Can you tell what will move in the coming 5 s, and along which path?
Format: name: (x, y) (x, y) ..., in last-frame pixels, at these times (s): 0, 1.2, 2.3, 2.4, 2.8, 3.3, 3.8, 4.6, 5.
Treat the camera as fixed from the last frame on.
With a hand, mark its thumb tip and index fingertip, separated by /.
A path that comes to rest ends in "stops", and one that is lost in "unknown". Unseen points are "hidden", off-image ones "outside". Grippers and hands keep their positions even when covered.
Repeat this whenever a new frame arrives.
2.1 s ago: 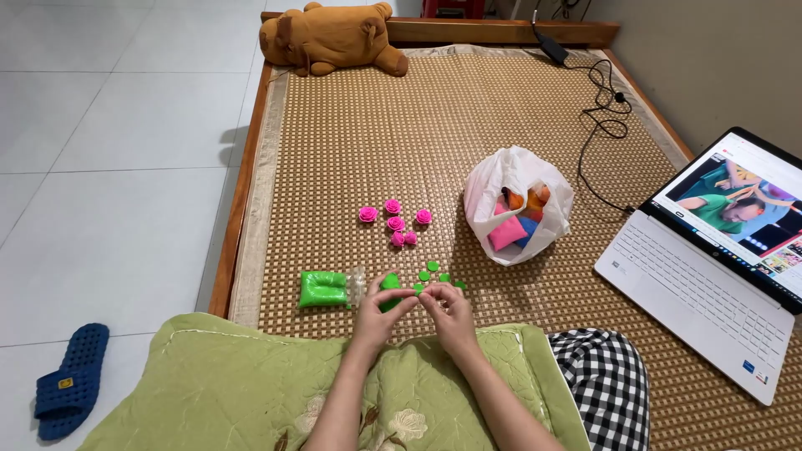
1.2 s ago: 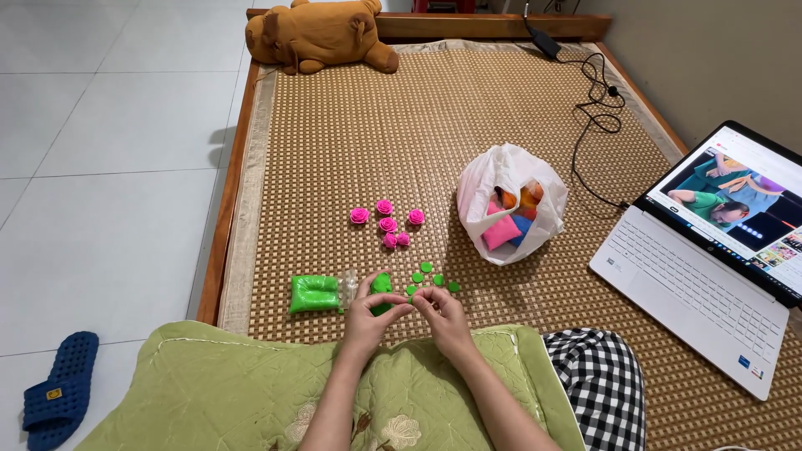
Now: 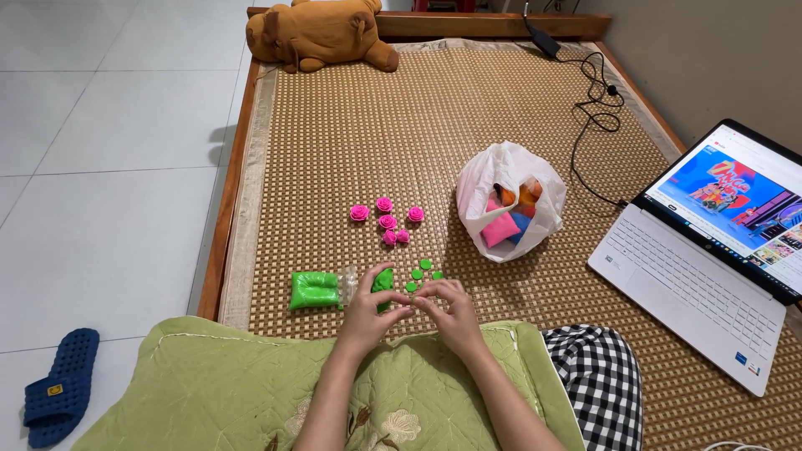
green clay lump: (382, 287) (386, 286) (383, 287) (383, 287) (384, 287) (383, 287) (380, 287) (363, 284) (370, 288)
small green clay disc: (411, 299) (411, 299) (408, 297) (408, 297) (409, 297) (409, 297) (413, 295) (455, 295) (455, 300)
left hand: (412, 312)/(411, 303) (419, 306)/(414, 300) (417, 305)/(414, 300) (417, 304)/(413, 299) (418, 302)/(413, 297) (415, 305)/(413, 297) (417, 307)/(412, 292) (383, 283)/(368, 264) (390, 289)/(373, 273)
right hand: (414, 301)/(414, 299) (412, 305)/(413, 294) (414, 300)/(413, 294) (414, 300)/(413, 295) (414, 298)/(414, 295) (414, 298)/(414, 294) (417, 296)/(416, 293) (459, 293)/(467, 290) (470, 296)/(467, 289)

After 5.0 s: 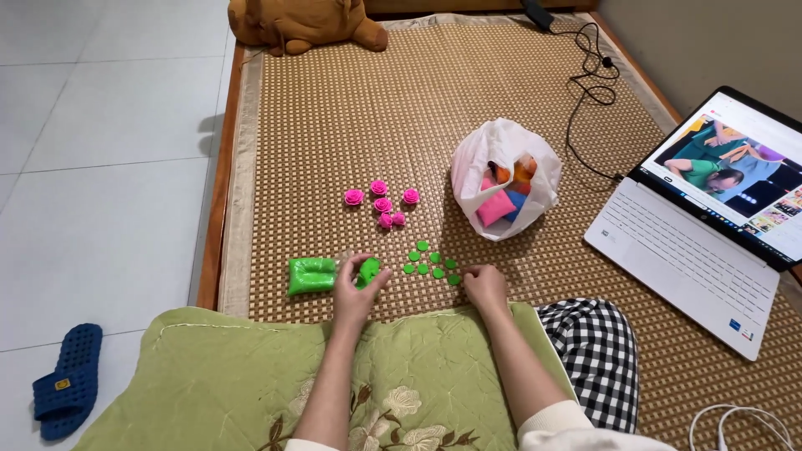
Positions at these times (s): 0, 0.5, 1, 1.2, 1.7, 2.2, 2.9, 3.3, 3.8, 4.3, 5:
green clay lump: (367, 272) (394, 294) (391, 308) (382, 304) (381, 296) (390, 305) (378, 292) (369, 283) (370, 277) stops
small green clay disc: hidden hidden hidden hidden hidden hidden (403, 295) (392, 297) (376, 302) (369, 302) (378, 298)
left hand: (388, 273)/(370, 257) (404, 283)/(402, 276) (404, 289)/(407, 292) (397, 287)/(400, 288) (392, 275)/(395, 276) (408, 286)/(406, 279) (388, 274)/(387, 274) (371, 262)/(373, 264) (331, 262)/(363, 256) (321, 267)/(362, 250) (345, 256)/(379, 252)
right hand: (468, 276)/(465, 270) (407, 285)/(403, 272) (404, 290)/(402, 287) (414, 277)/(411, 279) (415, 277)/(411, 269) (403, 290)/(401, 280) (403, 299)/(403, 287) (393, 301)/(393, 286) (377, 308)/(380, 293) (372, 306)/(370, 297) (381, 301)/(381, 295)

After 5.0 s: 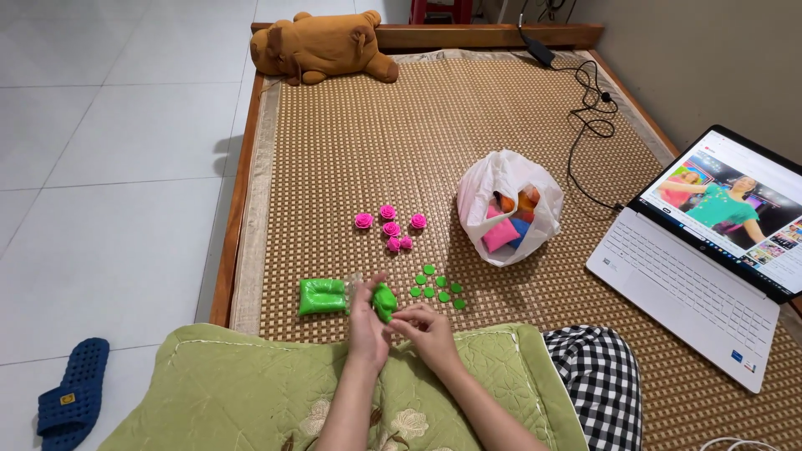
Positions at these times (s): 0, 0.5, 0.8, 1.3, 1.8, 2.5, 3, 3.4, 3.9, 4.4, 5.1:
small green clay disc: (387, 323) (414, 304) stops
left hand: (358, 281)/(389, 277) (413, 309)/(411, 306) (408, 307)/(407, 305) (423, 319)/(415, 309) (414, 322)/(412, 313) (418, 322)/(415, 316) (413, 314)/(410, 308) (424, 323)/(419, 311) (417, 320)/(416, 312) (419, 317)/(417, 309) (422, 315)/(417, 309)
right hand: (391, 326)/(390, 320) (416, 305)/(416, 309) (414, 308)/(414, 297) (418, 305)/(415, 303) (415, 316)/(413, 310) (414, 314)/(414, 310) (411, 314)/(413, 293) (416, 309)/(414, 313) (416, 311)/(416, 310) (417, 309)/(417, 300) (414, 313)/(416, 297)

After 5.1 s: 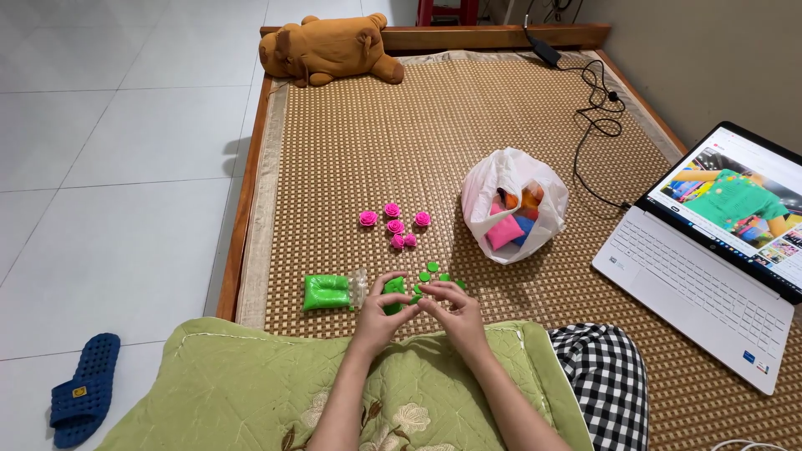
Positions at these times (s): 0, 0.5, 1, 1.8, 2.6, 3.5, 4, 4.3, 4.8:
green clay lump: (393, 293) (393, 293) (385, 293) (394, 307) (394, 316) (394, 309) (381, 299) (377, 299) (373, 301)
small green clay disc: (415, 299) (414, 298) (459, 269) stops
small green clay disc: hidden hidden hidden hidden hidden (413, 301) (396, 317) (390, 319) (391, 324)
left hand: (425, 305)/(420, 300) (424, 306)/(419, 299) (404, 298)/(383, 271) (408, 298)/(404, 296) (405, 298)/(411, 301) (404, 291)/(407, 293) (361, 270)/(396, 279) (347, 277)/(383, 275) (341, 284)/(375, 279)
right hand: (417, 303)/(419, 288) (415, 301)/(416, 289) (467, 264)/(471, 268) (409, 302)/(404, 287) (429, 288)/(425, 292) (415, 301)/(417, 295) (394, 323)/(407, 314) (394, 322)/(396, 312) (394, 328)/(398, 315)

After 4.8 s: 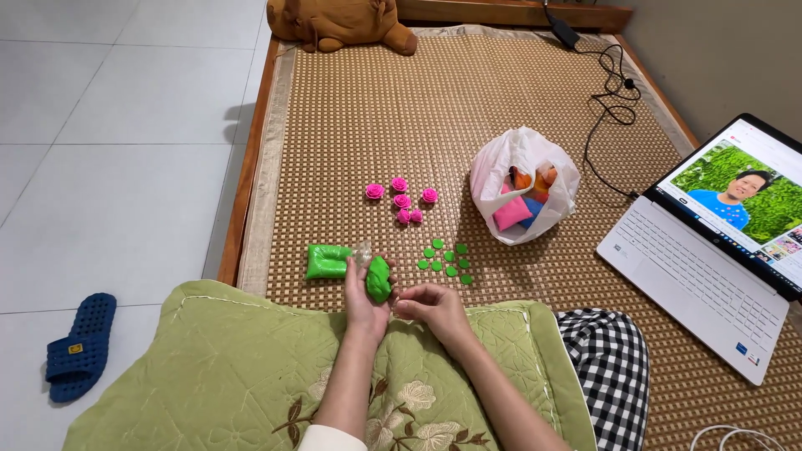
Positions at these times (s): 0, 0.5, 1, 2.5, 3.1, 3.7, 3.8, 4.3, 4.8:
green clay lump: (377, 278) (374, 276) (372, 274) (370, 269) (391, 275) (394, 274) (396, 275) (397, 279) (400, 282)
small green clay disc: (395, 302) (373, 305) (373, 300) (418, 275) (422, 267) (421, 265) (424, 266) (422, 268) (425, 273)
left hand: (346, 259)/(380, 257) (330, 276)/(366, 271) (323, 268)/(358, 264) (385, 249)/(373, 252) (418, 268)/(414, 262) (425, 277)/(416, 263) (428, 274)/(419, 264) (427, 280)/(422, 272) (430, 288)/(425, 274)
right hand: (398, 306)/(402, 293) (377, 307)/(380, 314) (378, 303)/(384, 313) (413, 283)/(413, 279) (421, 275)/(422, 269) (421, 274)/(420, 269) (423, 270)/(421, 267) (421, 272)/(420, 260) (424, 269)/(418, 272)

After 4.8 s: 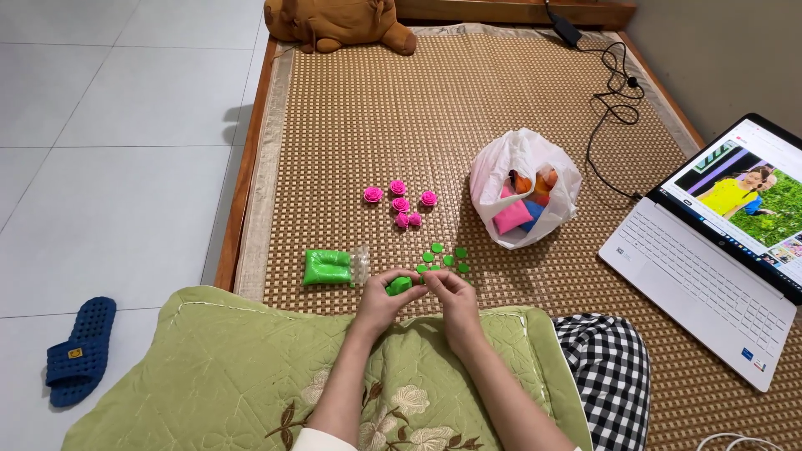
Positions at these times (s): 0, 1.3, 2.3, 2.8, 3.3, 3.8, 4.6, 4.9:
green clay lump: (399, 286) (401, 284) (378, 270) (381, 273) (390, 275) (384, 266) (382, 295) (390, 298)
small green clay disc: (424, 277) (426, 279) (417, 263) (410, 261) (418, 263) (420, 256) (428, 287) hidden
left hand: (429, 291)/(424, 278) (425, 293)/(426, 280) (420, 271)/(413, 258) (420, 275)/(412, 259) (430, 277)/(422, 263) (421, 271)/(405, 247) (387, 283)/(385, 273) (401, 286)/(400, 281)
right hand: (422, 273)/(417, 275) (425, 283)/(426, 280) (419, 263)/(419, 259) (413, 261)/(413, 250) (419, 259)/(418, 258) (422, 261)/(422, 258) (433, 286)/(431, 282) (405, 291)/(404, 273)

